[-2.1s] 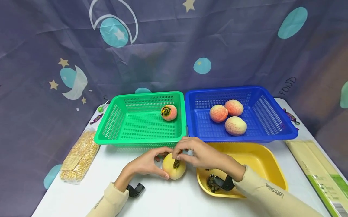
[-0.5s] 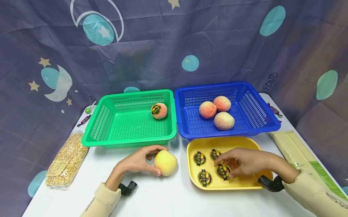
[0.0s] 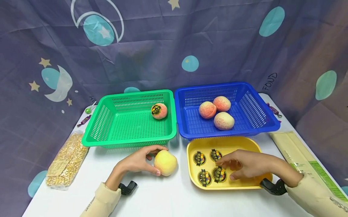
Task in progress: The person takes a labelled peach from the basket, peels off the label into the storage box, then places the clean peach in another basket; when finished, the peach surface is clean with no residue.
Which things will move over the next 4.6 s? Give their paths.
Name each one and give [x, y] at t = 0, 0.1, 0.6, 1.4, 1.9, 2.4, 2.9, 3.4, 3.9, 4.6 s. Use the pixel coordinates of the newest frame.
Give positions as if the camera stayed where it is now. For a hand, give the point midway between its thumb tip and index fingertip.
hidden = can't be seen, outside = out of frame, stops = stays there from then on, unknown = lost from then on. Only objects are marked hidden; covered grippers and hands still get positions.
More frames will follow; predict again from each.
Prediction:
yellow peach: [165, 163] [166, 163] [165, 163] [168, 165] [186, 148] [204, 111] [206, 118] [210, 116] [209, 117] [205, 117]
left hand: [169, 162] [169, 162] [169, 162] [171, 164] [189, 146] [210, 111] [214, 116] [216, 114] [215, 114] [213, 110]
right hand: [227, 173] [227, 173] [231, 164] [259, 118] [265, 114] stops

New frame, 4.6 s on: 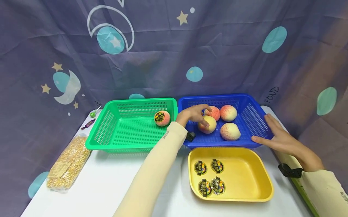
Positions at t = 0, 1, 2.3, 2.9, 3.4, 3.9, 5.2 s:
pink peach: [163, 118] [163, 118] [163, 118] [163, 118] [163, 118] [161, 119] [148, 127]
left hand: [216, 119] [165, 112] [103, 135] stops
right hand: [266, 126] [266, 125] [238, 113] [196, 111] [167, 111] [157, 113] [151, 126]

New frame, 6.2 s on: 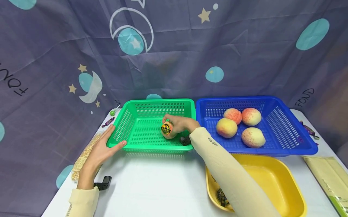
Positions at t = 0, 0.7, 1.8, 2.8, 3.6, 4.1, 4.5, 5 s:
pink peach: [169, 130] [164, 127] [181, 149] [183, 177] [187, 177] [187, 177] [186, 176] [186, 175]
round black and yellow label: [165, 128] [161, 125] [180, 146] [180, 176] [189, 173] [192, 177] [218, 169] [250, 173]
right hand: [170, 131] [165, 127] [182, 149] [185, 178] [187, 174] [191, 175] [217, 160] [252, 167]

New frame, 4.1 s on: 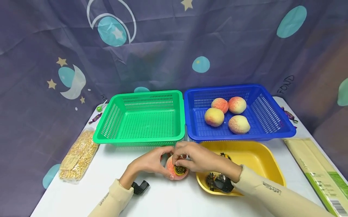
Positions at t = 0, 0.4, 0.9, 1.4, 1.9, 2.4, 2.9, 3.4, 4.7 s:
pink peach: [177, 168] [175, 167] [175, 166] [175, 166] [175, 166] [174, 167] [174, 168] [190, 159] [231, 118]
round black and yellow label: [180, 168] [204, 158] [234, 160] [245, 175] [241, 179] stops
left hand: [181, 169] [179, 167] [179, 167] [178, 166] [178, 167] [180, 169] [179, 168] [194, 158] [237, 118]
right hand: [180, 165] [204, 150] [237, 154] [246, 173] [247, 175] [264, 133] [276, 117] stops

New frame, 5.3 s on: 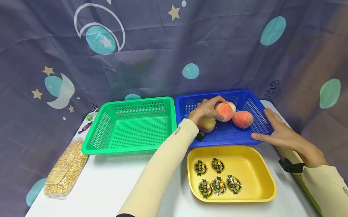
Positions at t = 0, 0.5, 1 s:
pink peach: [224, 112] [224, 121] [221, 123]
left hand: [231, 112] [231, 122] [227, 120]

